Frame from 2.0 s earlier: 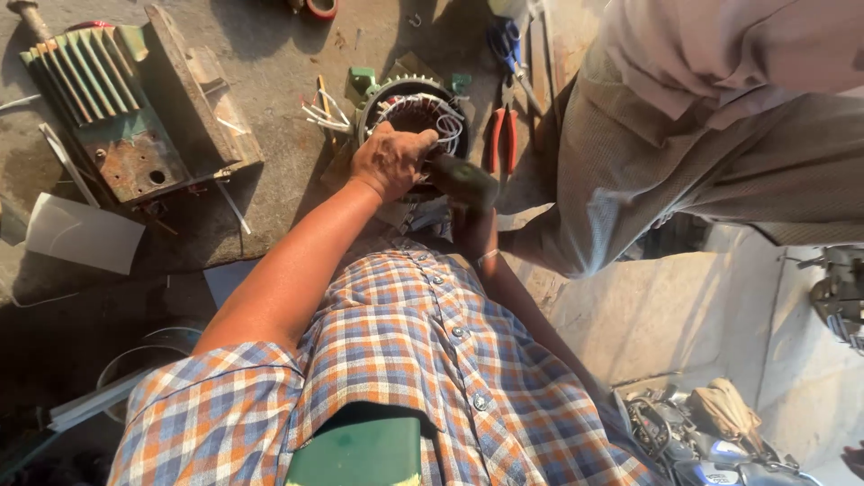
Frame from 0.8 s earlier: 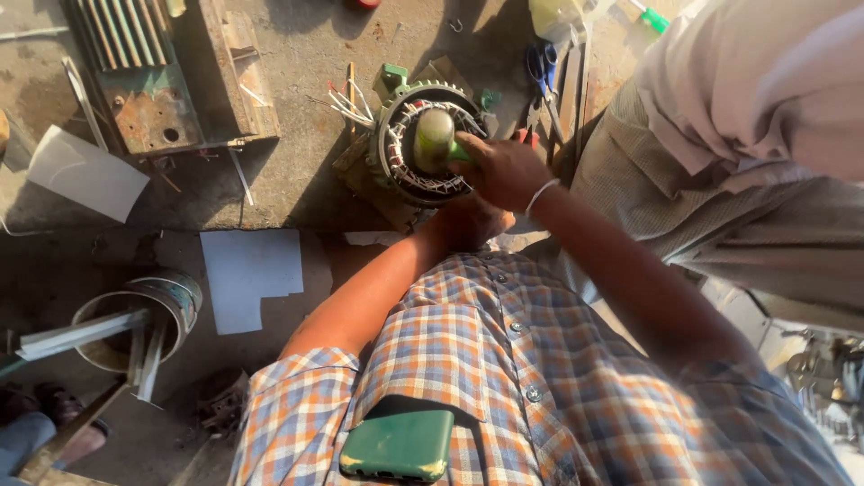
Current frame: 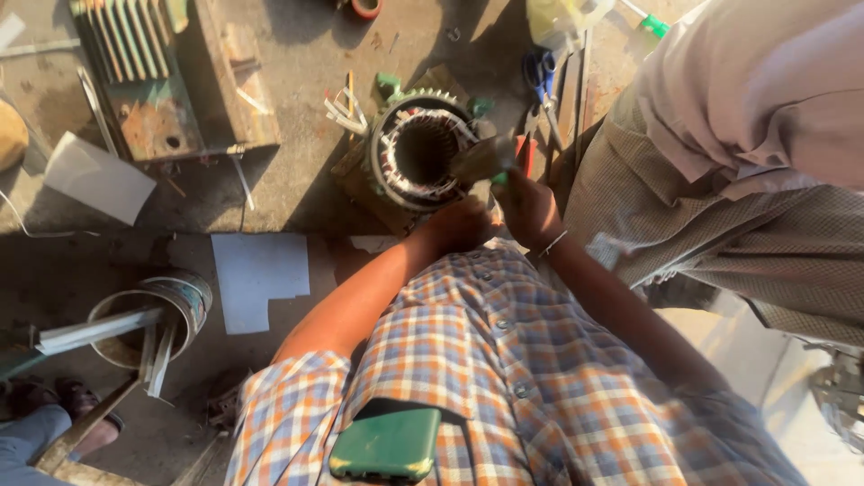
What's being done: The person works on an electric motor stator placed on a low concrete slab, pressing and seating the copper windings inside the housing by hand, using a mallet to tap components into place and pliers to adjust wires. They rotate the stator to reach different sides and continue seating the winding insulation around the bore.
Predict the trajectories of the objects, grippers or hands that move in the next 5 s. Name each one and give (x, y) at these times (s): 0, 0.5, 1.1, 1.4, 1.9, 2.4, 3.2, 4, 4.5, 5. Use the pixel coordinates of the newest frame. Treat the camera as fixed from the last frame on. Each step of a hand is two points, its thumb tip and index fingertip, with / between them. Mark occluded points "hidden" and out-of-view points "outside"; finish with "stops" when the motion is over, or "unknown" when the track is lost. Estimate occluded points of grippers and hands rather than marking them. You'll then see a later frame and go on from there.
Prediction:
mallet with green handle: (489, 165) (526, 121) (525, 132) (525, 132) (525, 132) (525, 132) (525, 132) (526, 130) (538, 208) (420, 256)
white lacing cord: hidden (468, 189) (415, 218) (387, 208) (389, 222) (386, 226) (383, 223) (449, 177) (433, 180) (442, 184)
left hand: (492, 230)/(483, 231) (470, 220)/(463, 224) (396, 242)/(399, 242) (344, 254)/(342, 247) (391, 188)/(401, 179) (393, 177)/(393, 177) (392, 174)/(396, 172) (416, 169)/(422, 173) (404, 178)/(396, 161) (417, 179)/(408, 167)
right hand: (501, 183)/(504, 169) (526, 112)/(542, 98) (480, 173)/(480, 161) (421, 207)/(418, 187) (400, 232)/(402, 216) (408, 233)/(405, 219) (404, 177)/(416, 174) (516, 156)/(535, 138) (521, 218)/(513, 215) (403, 249)/(413, 238)

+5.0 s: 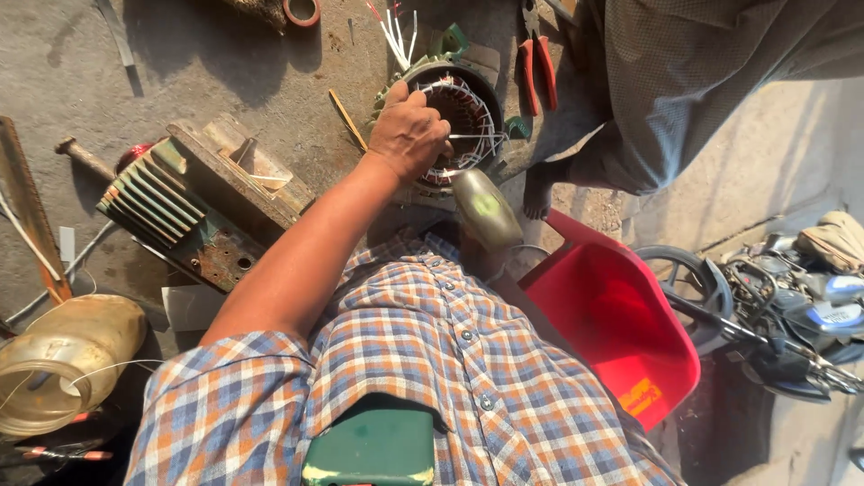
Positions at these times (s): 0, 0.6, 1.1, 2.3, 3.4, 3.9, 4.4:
green motor stator with copper windings: (448, 121) (442, 117) (439, 123) (439, 123) (434, 110) (441, 115) (447, 116)
mallet with green handle: (487, 216) (535, 181) (485, 119) (484, 156) (528, 79) stops
white lacing cord: (473, 138) (476, 149) (472, 202) (465, 187) hidden (478, 175) (481, 178)
left hand: (447, 146)/(432, 140) (460, 172)/(448, 168) (463, 238)/(462, 236) (452, 219)/(453, 218) (502, 193)/(515, 185) (444, 135)/(447, 136) (453, 158)/(458, 154)
right hand: (468, 217)/(471, 201) (510, 184)/(520, 166) (496, 135)/(496, 129) (496, 173)/(504, 159) (469, 174)/(459, 156) (482, 203)/(474, 188) (478, 214)/(467, 195)

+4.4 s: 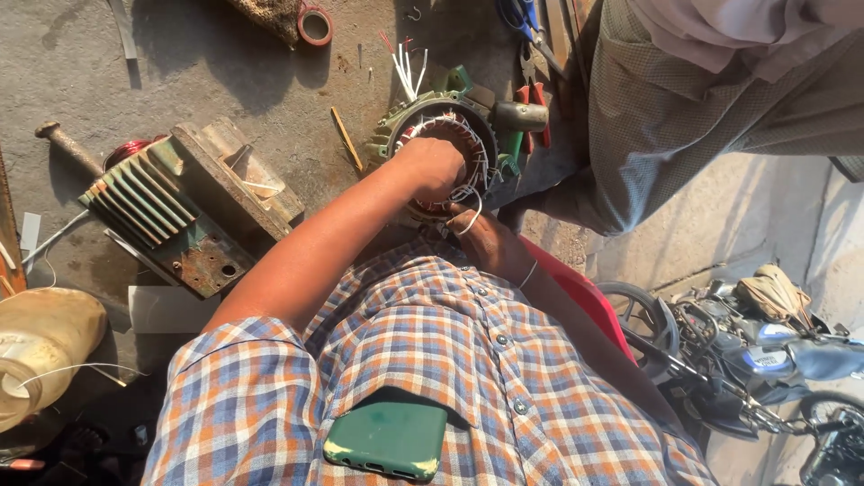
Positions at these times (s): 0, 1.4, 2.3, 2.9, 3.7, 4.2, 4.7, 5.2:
white lacing cord: (467, 209) (473, 182) (470, 178) (483, 177) (495, 167) (501, 161) (428, 164) (371, 118)
left hand: (442, 187)/(446, 184) (467, 158)/(478, 150) (455, 151)/(465, 140) (447, 165)/(448, 162) (552, 194)/(544, 194) (452, 165)/(455, 159) (346, 127)/(341, 131) (244, 39)/(238, 37)
right hand: (460, 243)/(452, 225) (479, 215)/(471, 198) (477, 224)/(456, 198) (474, 228)/(456, 202) (469, 216)/(458, 195) (489, 208)/(474, 188) (482, 221)/(470, 187) (476, 221)/(466, 186)

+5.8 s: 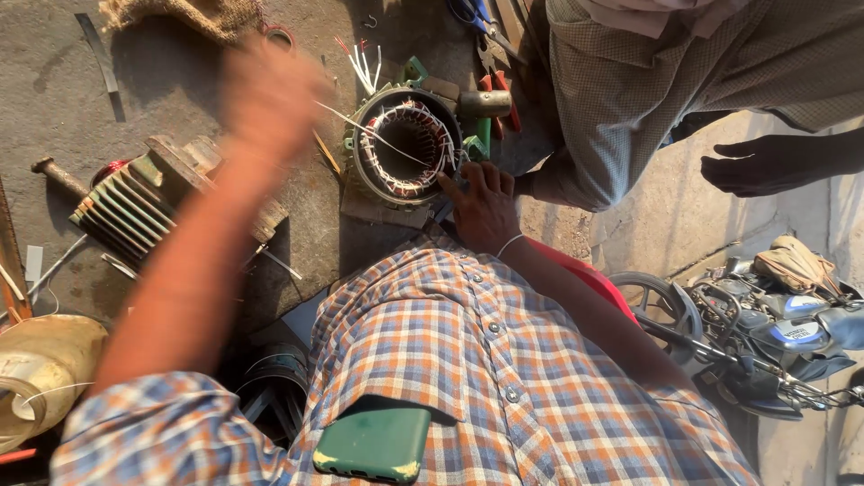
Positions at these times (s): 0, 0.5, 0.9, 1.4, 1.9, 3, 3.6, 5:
green motor stator with copper windings: (406, 146) (388, 140) (372, 158) (362, 154) (360, 154) (361, 161) stops
mallet with green handle: (485, 112) (485, 112) (485, 112) (420, 105) (387, 223) (255, 187) (277, 122) (286, 114)
white lacing cord: (362, 130) (372, 126) (350, 132) (324, 134) (317, 140) hidden hidden hidden
left hand: (313, 99)/(306, 92) (411, 132)/(409, 139) (374, 168)/(371, 154) (356, 164)/(330, 170) (347, 169)/(325, 174) (416, 224)/(411, 220) (420, 220)/(418, 217) (422, 223)/(421, 220)
right hand: (460, 204)/(441, 175) (448, 207)/(425, 180) (460, 179)/(461, 163) (443, 129)/(455, 106) (410, 223)/(409, 196) (333, 183)/(333, 160) (335, 155)/(338, 144) (309, 147)/(295, 108)

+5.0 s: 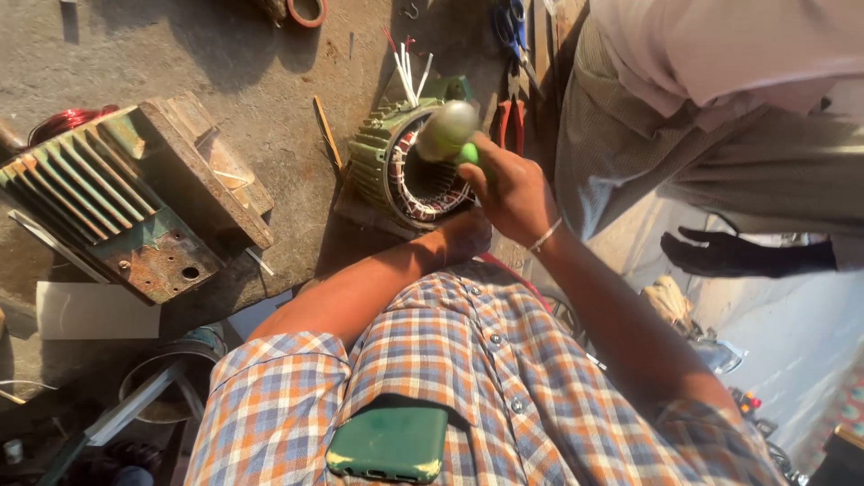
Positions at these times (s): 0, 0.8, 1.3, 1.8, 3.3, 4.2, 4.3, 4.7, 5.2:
green motor stator with copper windings: (419, 165) (419, 165) (419, 165) (463, 185) (477, 185) stops
mallet with green handle: (451, 136) (506, 203) (549, 151) (510, 152) stops
white lacing cord: hidden hidden (492, 212) (556, 270) (510, 274) (514, 267) (521, 254) (512, 251) (509, 251)
left hand: (480, 244)/(475, 239) (494, 242)/(491, 239) (501, 254)/(497, 249) (551, 268)/(543, 268) (504, 273)/(504, 245) (494, 245)/(484, 239) stops
right hand: (463, 176)/(462, 133) (508, 234)/(512, 224) (570, 203)/(573, 185) (573, 270)/(560, 244) (527, 257)/(526, 255) (535, 278)/(544, 277) (543, 276)/(553, 275) (523, 271)/(531, 262) (518, 271)/(527, 263)

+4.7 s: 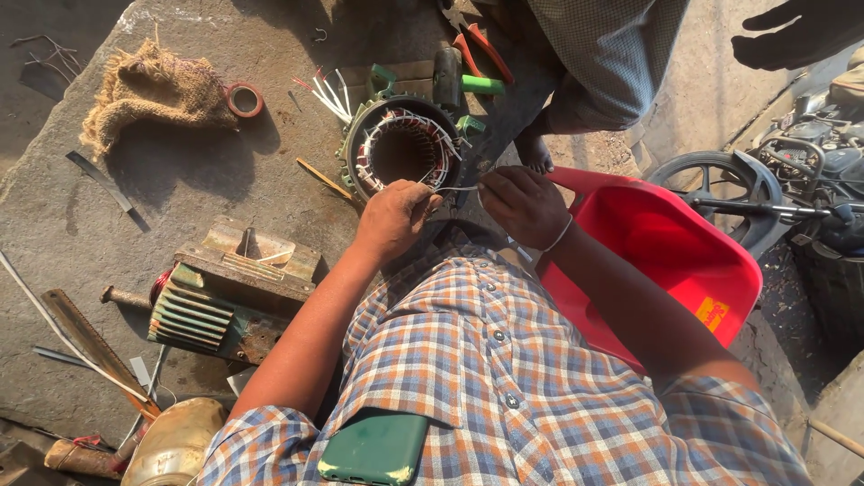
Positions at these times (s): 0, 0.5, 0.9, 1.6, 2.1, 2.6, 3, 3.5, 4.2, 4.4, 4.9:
left hand: (438, 200)/(430, 200) (438, 201)/(431, 198) (439, 202)/(432, 199) (439, 202)/(431, 200) (439, 203)/(432, 201) (439, 203)/(432, 201) (441, 205)/(431, 203) (440, 206)/(430, 204) (441, 205)/(431, 204) (438, 201)/(432, 195) (511, 149)/(536, 115)
right hand: (486, 200)/(482, 189) (483, 202)/(483, 191) (478, 209)/(475, 185) (475, 207)/(471, 183) (478, 208)/(475, 181) (477, 208)/(476, 181) (472, 201)/(470, 184) (465, 197)/(463, 184) (466, 173)/(473, 172) (460, 171)/(469, 166) (483, 158)/(488, 146)

